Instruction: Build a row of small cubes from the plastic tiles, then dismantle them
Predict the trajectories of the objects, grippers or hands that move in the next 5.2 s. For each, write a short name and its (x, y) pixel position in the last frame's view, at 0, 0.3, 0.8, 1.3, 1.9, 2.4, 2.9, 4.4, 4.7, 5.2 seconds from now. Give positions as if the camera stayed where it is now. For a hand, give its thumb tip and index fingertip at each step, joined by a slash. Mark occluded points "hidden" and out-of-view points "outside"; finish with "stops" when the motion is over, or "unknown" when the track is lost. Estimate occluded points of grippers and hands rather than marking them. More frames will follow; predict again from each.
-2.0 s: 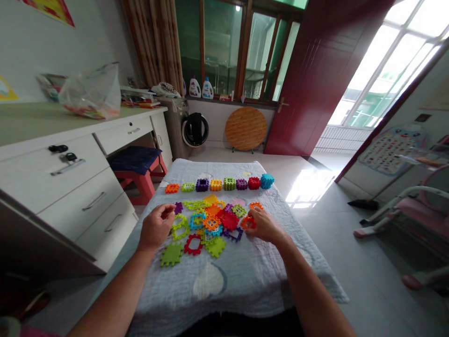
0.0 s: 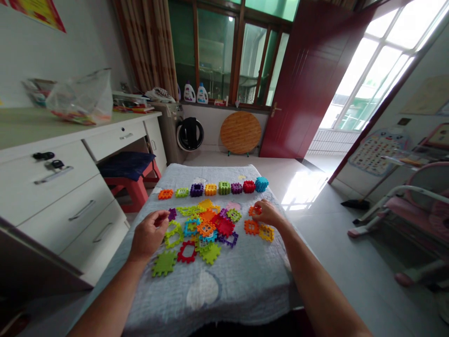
orange lattice tile: (251, 227) (251, 228) (249, 225) (247, 212) (248, 212) (223, 212) (194, 226) (167, 192) stops
orange square tile: (255, 211) (252, 223) (249, 222) (247, 210) (248, 210) (223, 211) (193, 224) (167, 191) stops
left hand: (168, 219)/(169, 214) (168, 219)/(169, 214) (168, 218)/(169, 214) (167, 218)/(169, 214) (168, 219)/(170, 215) (172, 218)/(173, 214) (190, 237)/(190, 217) (159, 199)/(167, 188) (162, 200)/(169, 191) (164, 199)/(170, 183)
right hand: (255, 217)/(255, 210) (254, 232)/(249, 220) (250, 233)/(248, 220) (249, 219)/(246, 205) (249, 218)/(247, 208) (223, 220)/(221, 209) (190, 239)/(189, 215) (264, 212)/(262, 206) stops

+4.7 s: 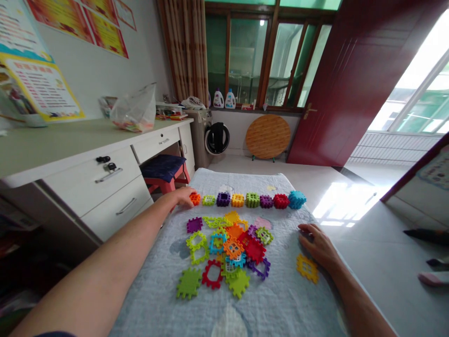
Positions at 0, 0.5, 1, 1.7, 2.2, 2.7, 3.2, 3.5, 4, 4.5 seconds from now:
solid yellow tile: (232, 217) (232, 217) (232, 217) (244, 230) (229, 220) (241, 246) (241, 246) (243, 246) (252, 233) (254, 235)
dark purple frame tile: (260, 267) (260, 267) (260, 267) (260, 267) (260, 267) (260, 267) (286, 277) stops
left hand: (190, 206)/(196, 197) (192, 205)/(198, 189) (223, 226)/(227, 221) (241, 239)/(243, 223) (222, 224)/(230, 210) (213, 231)/(217, 215) (196, 229)/(197, 223) (195, 230)/(198, 224) (194, 229)/(197, 223) (192, 227)/(196, 221)
right hand: (302, 237)/(297, 228) (302, 236)/(298, 228) (303, 236)/(299, 228) (304, 236)/(299, 228) (304, 236)/(299, 228) (271, 242)/(266, 229) (266, 262)/(262, 243) (240, 247)/(240, 232) (259, 225)/(253, 225) (248, 230)/(255, 228)

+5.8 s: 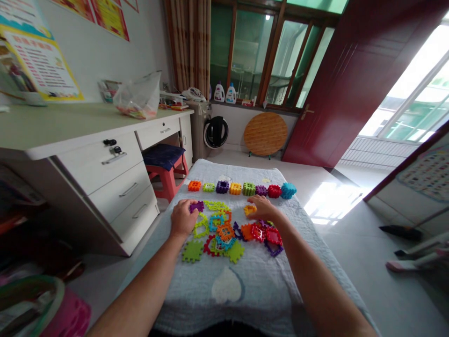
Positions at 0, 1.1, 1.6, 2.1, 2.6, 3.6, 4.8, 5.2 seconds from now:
solid yellow tile: (250, 210) (242, 191) (234, 186) stops
green lattice tile: (271, 220) (271, 220) (271, 220) (271, 220) (279, 220) (278, 216) (246, 212) (247, 211)
left hand: (194, 209)/(196, 204) (195, 209)/(197, 203) (195, 209)/(197, 204) (196, 210)/(197, 204) (196, 211)/(198, 206) (194, 212)/(199, 206) (200, 236)/(202, 230) (190, 264)/(200, 247)
right hand: (249, 217)/(247, 203) (240, 200)/(241, 188) (235, 193)/(235, 185) (255, 194)/(253, 184) (273, 222)/(269, 216) (275, 217)/(276, 209) (252, 210)/(249, 208) (247, 218)/(248, 208)

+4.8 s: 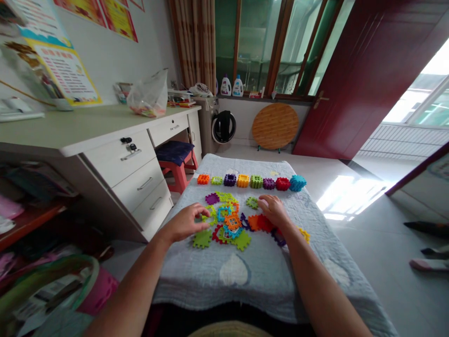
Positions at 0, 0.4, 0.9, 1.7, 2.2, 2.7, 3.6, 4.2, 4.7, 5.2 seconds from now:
solid green tile: (202, 239) (203, 238) (239, 202) (250, 204) (217, 179) (252, 195) (252, 202) (258, 174) stops
left hand: (209, 224)/(211, 219) (201, 248)/(209, 234) (239, 209)/(244, 198) (247, 212)/(251, 203) (213, 184)/(217, 177) (249, 202)/(253, 191) (208, 196)/(208, 191) (201, 195)/(202, 192) (201, 195)/(202, 192) (206, 200)/(209, 196)
right hand: (259, 201)/(257, 200) (255, 210)/(256, 200) (263, 201)/(263, 193) (272, 199)/(271, 194) (276, 198)/(274, 193) (271, 200)/(270, 195) (252, 212)/(252, 200) (260, 180)/(258, 171) (260, 182)/(258, 168) (280, 205)/(278, 198)

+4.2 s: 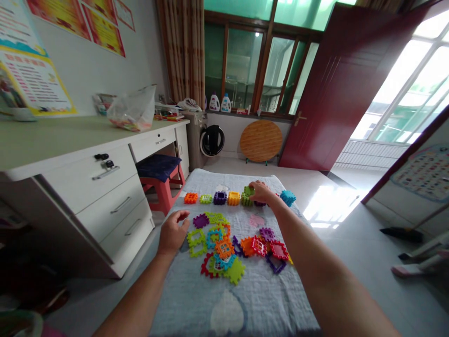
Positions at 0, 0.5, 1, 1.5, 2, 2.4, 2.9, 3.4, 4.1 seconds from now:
purple lattice tile: (266, 233) (266, 233) (266, 233) (266, 233) (268, 230) (267, 230) (266, 232) (267, 226) (265, 218)
red frame tile: (258, 245) (258, 245) (258, 245) (258, 245) (258, 245) (257, 235) (246, 235) stops
left hand: (188, 219)/(189, 214) (188, 218)/(189, 214) (194, 223)/(197, 219) (200, 225)/(201, 213) (193, 228)/(198, 219) (197, 229)/(196, 216) (198, 227)/(197, 215) (193, 220)/(195, 212) (195, 218)/(195, 210)
right hand: (251, 198)/(249, 188) (251, 199)/(248, 185) (273, 224)/(270, 216) (273, 226)/(268, 222) (264, 231)/(263, 224) (264, 233)/(260, 221) (266, 240)/(259, 225) (270, 224)/(266, 216) (268, 216)/(268, 212)

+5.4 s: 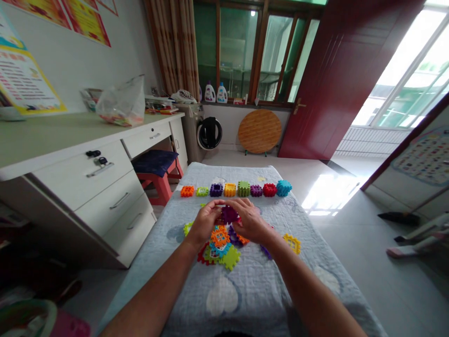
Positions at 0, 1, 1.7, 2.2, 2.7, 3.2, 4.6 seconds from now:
solid purple tile: (228, 214) (228, 213) (255, 187) stops
purple lattice tile: (230, 215) (230, 215) (255, 189) hidden hidden hidden hidden
red frame tile: (242, 224) (242, 224) (242, 224) (242, 224) (242, 224) (242, 224) (253, 211)
solid red tile: (268, 233) (268, 233) (268, 233) (268, 233) (268, 233) (270, 222) (257, 214)
left hand: (225, 208)/(226, 203) (224, 215)/(221, 205) (205, 207)/(203, 200) (205, 208)/(203, 201) (233, 244)/(234, 233) (222, 223)/(221, 220) (200, 212)/(200, 210)
right hand: (237, 224)/(221, 203) (231, 220)/(227, 208) (260, 193)/(255, 184) (263, 203)/(258, 191) (259, 221)/(255, 215) (263, 222)/(258, 213) (256, 210)/(255, 205)

